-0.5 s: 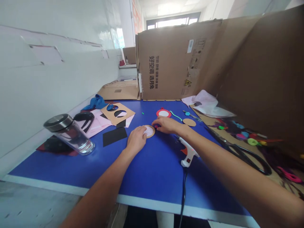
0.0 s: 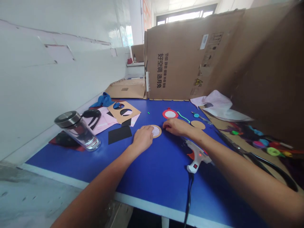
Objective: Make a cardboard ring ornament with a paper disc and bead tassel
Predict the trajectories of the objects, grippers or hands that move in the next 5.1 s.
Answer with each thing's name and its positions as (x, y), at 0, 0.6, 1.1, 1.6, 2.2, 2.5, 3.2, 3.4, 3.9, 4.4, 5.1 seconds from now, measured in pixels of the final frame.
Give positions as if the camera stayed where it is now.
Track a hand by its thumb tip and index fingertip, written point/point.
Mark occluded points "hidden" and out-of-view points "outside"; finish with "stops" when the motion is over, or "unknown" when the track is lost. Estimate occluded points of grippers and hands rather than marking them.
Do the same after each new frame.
white hot glue gun: (198, 155) (198, 155) (198, 155) (198, 155) (198, 155) (198, 155) (198, 155) (198, 155) (198, 155) (198, 154) (182, 141)
dark tassel with pink bead: (168, 129) (172, 130) (170, 129) (167, 128) (176, 127) stops
left hand: (150, 134)/(154, 131) (151, 134)/(155, 131) (151, 134)/(155, 130) (151, 134)/(155, 131) (148, 133)/(152, 128) (147, 133)/(152, 129) (148, 135)/(151, 129) (148, 134)/(151, 130) (149, 133)/(152, 131) (194, 172)/(187, 166) (176, 158)/(172, 159)
right hand: (168, 129)/(163, 130) (179, 128)/(175, 127) (177, 130)/(175, 131) (167, 127)/(163, 127) (200, 129)/(193, 127) (200, 128)/(194, 126) (200, 129)/(194, 128) (200, 129)/(194, 128) (198, 135)/(195, 135) (202, 134)/(199, 136) (204, 124)/(199, 122)

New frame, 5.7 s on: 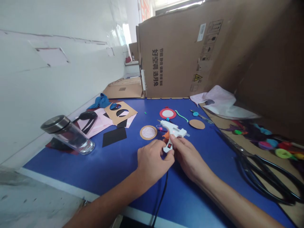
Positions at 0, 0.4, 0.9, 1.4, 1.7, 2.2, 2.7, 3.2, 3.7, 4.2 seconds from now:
white hot glue gun: (173, 133) (179, 133) (181, 134) (180, 134) (179, 134) (179, 134) (179, 134) (176, 135) (174, 136) (174, 136)
left hand: (169, 152)/(166, 153) (150, 131)/(152, 132) (149, 129)/(158, 126) (151, 128)/(159, 127) (151, 128)/(159, 128) (151, 128)/(158, 128) (150, 129)/(157, 128) (151, 127)/(156, 127) (152, 127)/(155, 127) (155, 129)/(155, 127)
right hand: (170, 134)/(166, 142) (173, 132)/(170, 139) (175, 133)/(172, 140) (173, 134)/(171, 142) (172, 134)/(171, 142) (173, 134)/(171, 142) (172, 135)/(170, 142) (171, 135)/(168, 145) stops

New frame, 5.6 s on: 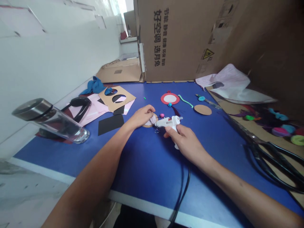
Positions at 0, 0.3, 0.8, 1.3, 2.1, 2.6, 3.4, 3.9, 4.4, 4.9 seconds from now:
right hand: (166, 126)/(165, 137) (167, 126)/(166, 137) (167, 126)/(167, 137) (167, 125)/(169, 137) (168, 125)/(171, 138) (168, 125)/(173, 137) (167, 125)/(171, 137) (169, 124)/(173, 136) (169, 124)/(174, 136) (169, 123)/(176, 135)

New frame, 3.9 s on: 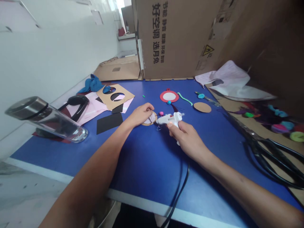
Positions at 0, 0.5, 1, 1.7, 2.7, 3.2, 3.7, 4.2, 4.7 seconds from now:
white hot glue gun: (173, 121) (174, 121) (174, 120) (173, 120) (174, 118) (173, 118) (173, 119) (173, 118) (182, 117)
right hand: (168, 122)/(172, 134) (168, 122)/(173, 134) (168, 121)/(175, 133) (167, 122)/(174, 134) (169, 119)/(174, 130) (168, 119)/(174, 131) (168, 120)/(175, 132) (167, 119)/(172, 130) (176, 117)/(177, 131)

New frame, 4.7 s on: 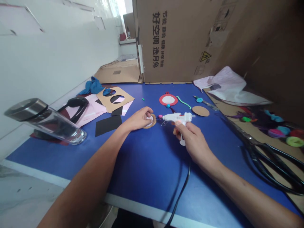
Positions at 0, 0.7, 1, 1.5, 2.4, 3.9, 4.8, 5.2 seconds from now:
right hand: (175, 120)/(176, 135) (176, 120)/(177, 134) (176, 120)/(177, 134) (176, 120)/(176, 134) (176, 120)/(176, 134) (177, 118)/(171, 129) stops

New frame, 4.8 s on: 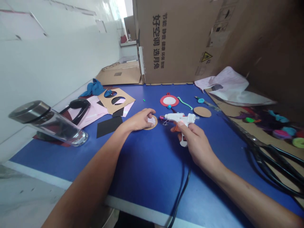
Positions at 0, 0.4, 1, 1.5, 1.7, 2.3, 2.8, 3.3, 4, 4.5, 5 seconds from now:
left hand: (151, 126)/(155, 114) (148, 127)/(156, 114) (150, 126)/(156, 114) (153, 123)/(156, 113) (153, 120)/(155, 112) (154, 118)/(156, 112) (154, 118)/(156, 112) (153, 119)/(156, 111) (154, 121)/(156, 110) (152, 125)/(157, 111) (149, 126)/(157, 112)

